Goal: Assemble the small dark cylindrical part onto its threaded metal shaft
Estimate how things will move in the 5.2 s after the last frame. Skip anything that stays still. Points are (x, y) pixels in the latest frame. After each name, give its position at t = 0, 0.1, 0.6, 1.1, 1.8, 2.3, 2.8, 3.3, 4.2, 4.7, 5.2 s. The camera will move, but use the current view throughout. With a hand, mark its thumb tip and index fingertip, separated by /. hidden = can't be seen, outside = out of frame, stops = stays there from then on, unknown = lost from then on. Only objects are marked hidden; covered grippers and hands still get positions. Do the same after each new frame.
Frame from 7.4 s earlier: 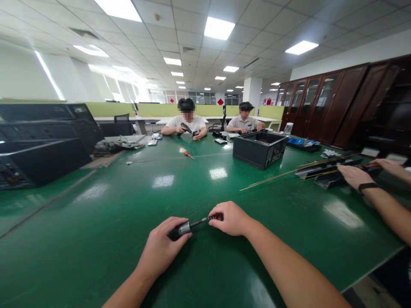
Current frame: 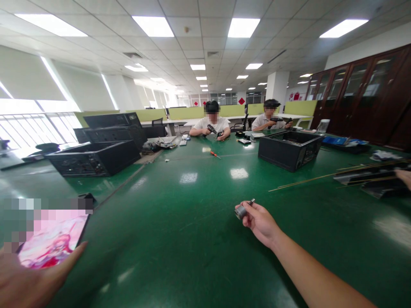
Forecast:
small metal motor with threaded shaft and dark cylindrical fitting: (241, 210) (242, 210) (242, 210) (235, 216) (228, 222) (229, 225) (228, 225) (227, 224) (226, 223) stops
right hand: (243, 202)/(241, 206) (243, 202)/(241, 206) (242, 202)/(240, 206) (237, 207)/(235, 211) (237, 228)/(231, 224) (236, 228)/(233, 226) (237, 228)/(235, 226) (238, 227)/(235, 225) (239, 225)/(237, 224) stops

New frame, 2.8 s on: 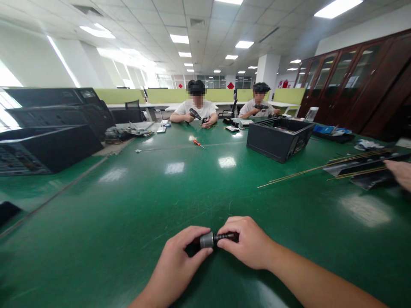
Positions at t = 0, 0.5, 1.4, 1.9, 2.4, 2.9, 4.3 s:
small metal motor with threaded shaft and dark cylindrical fitting: (207, 240) (206, 239) (204, 238) (203, 237) (202, 236) (201, 236) (194, 230)
left hand: (209, 247)/(212, 234) (208, 246)/(211, 233) (207, 245)/(208, 231) (205, 244)/(207, 230) (204, 244)/(205, 230) (203, 243)/(205, 229) (199, 237)/(196, 225)
right hand: (219, 244)/(216, 241) (220, 242)/(217, 239) (221, 240)/(219, 238) (222, 238)/(219, 236) (224, 237)/(221, 235) (225, 236)/(222, 234) (242, 198)/(249, 216)

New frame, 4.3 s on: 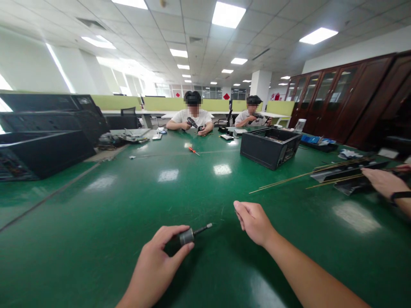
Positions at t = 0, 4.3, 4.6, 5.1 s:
small metal motor with threaded shaft and dark cylindrical fitting: (187, 236) (188, 245) (205, 245) (207, 248)
left hand: (192, 243)/(189, 231) (199, 256)/(197, 239) (211, 251)/(214, 235) (210, 255)/(211, 245)
right hand: (235, 203)/(241, 222) (225, 237)/(215, 226) (230, 243)/(217, 230) (221, 254)/(215, 242)

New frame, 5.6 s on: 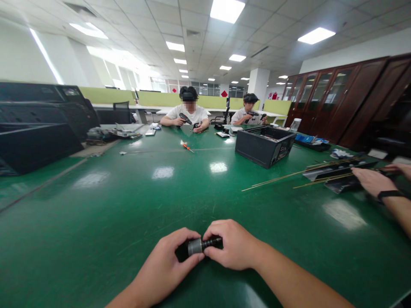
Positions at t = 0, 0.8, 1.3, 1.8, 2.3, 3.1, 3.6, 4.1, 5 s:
right hand: (206, 253)/(203, 246) (207, 253)/(205, 246) (207, 253)/(205, 246) (208, 257)/(207, 250) (209, 257)/(208, 249) (208, 256)/(209, 249) (209, 255)/(210, 248) (209, 254)/(210, 247) (211, 249)/(212, 243)

